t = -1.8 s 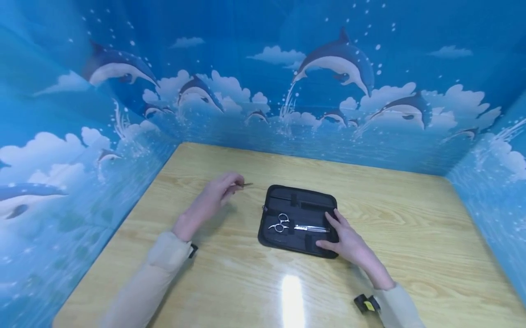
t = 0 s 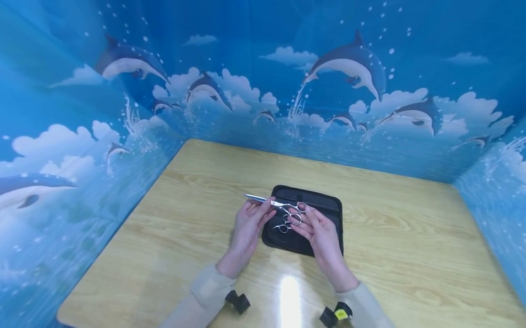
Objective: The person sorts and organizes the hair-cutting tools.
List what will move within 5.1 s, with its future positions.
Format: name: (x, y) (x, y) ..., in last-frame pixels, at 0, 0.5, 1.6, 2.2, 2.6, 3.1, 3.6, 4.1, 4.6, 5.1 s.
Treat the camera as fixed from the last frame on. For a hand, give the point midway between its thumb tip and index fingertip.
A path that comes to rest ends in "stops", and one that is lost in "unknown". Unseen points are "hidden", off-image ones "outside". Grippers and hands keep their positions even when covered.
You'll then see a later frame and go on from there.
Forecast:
silver hair-cutting scissors: (278, 204) (317, 202) (349, 246) (340, 246) (334, 244) (323, 244) (319, 243) (312, 244) stops
left hand: (267, 201) (267, 193) (274, 221) stops
right hand: (303, 207) (340, 205) (372, 245) (359, 245) (353, 247) (343, 249) (339, 247) (331, 246) (335, 247) (336, 249)

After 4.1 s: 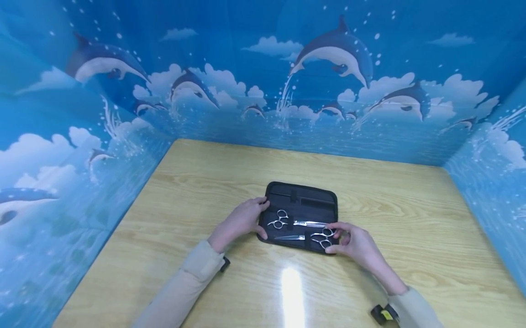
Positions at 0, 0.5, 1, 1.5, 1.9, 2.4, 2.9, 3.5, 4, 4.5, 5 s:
right hand: (326, 239) (330, 239) (331, 242) (328, 242) (327, 241) (324, 241) (324, 234) (328, 216) (320, 241) (320, 241) (345, 213)

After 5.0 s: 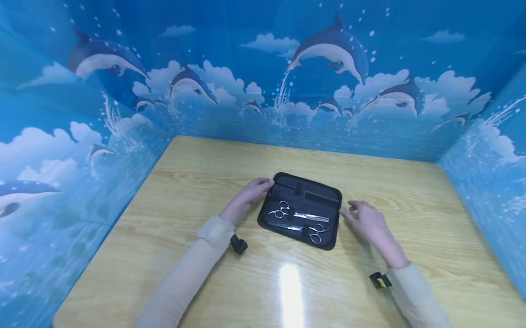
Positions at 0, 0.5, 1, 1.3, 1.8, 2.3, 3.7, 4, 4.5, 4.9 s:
black zippered tool case: (301, 210) (300, 204) (297, 192) (297, 196) (297, 203) stops
left hand: (270, 181) (269, 180) (260, 169) (260, 172) (267, 190) (267, 195) (257, 192) (257, 193) (258, 189) (253, 197)
right hand: (341, 208) (338, 195) (336, 175) (339, 177) (329, 194) (323, 207) (312, 199) (312, 198) (311, 208) (310, 211)

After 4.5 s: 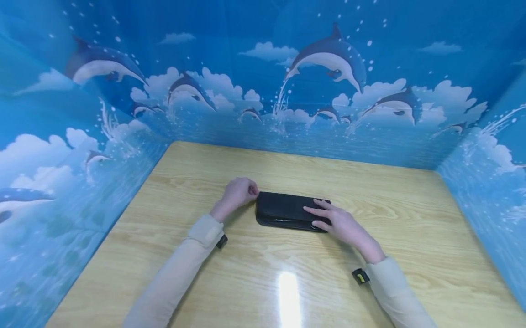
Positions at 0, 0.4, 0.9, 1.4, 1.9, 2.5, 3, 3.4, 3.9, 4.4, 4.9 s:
left hand: (256, 195) (251, 203) (251, 210) (254, 222) (267, 227) (286, 229) (299, 229) (302, 230) (300, 223) (301, 213) (300, 212)
right hand: (309, 216) (308, 218) (309, 216) (309, 218) (309, 217) (311, 222) (313, 221) (303, 224) (303, 229) (307, 230) (316, 233)

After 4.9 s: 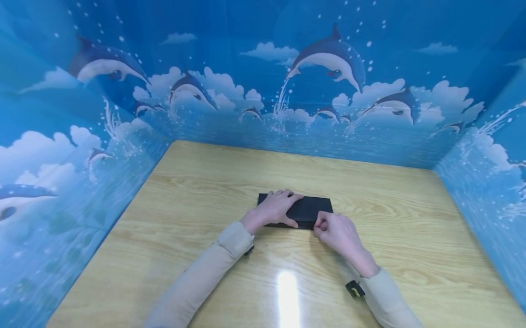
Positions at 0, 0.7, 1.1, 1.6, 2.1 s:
right hand: (317, 231) (334, 230) (338, 226) (339, 216) (337, 204)

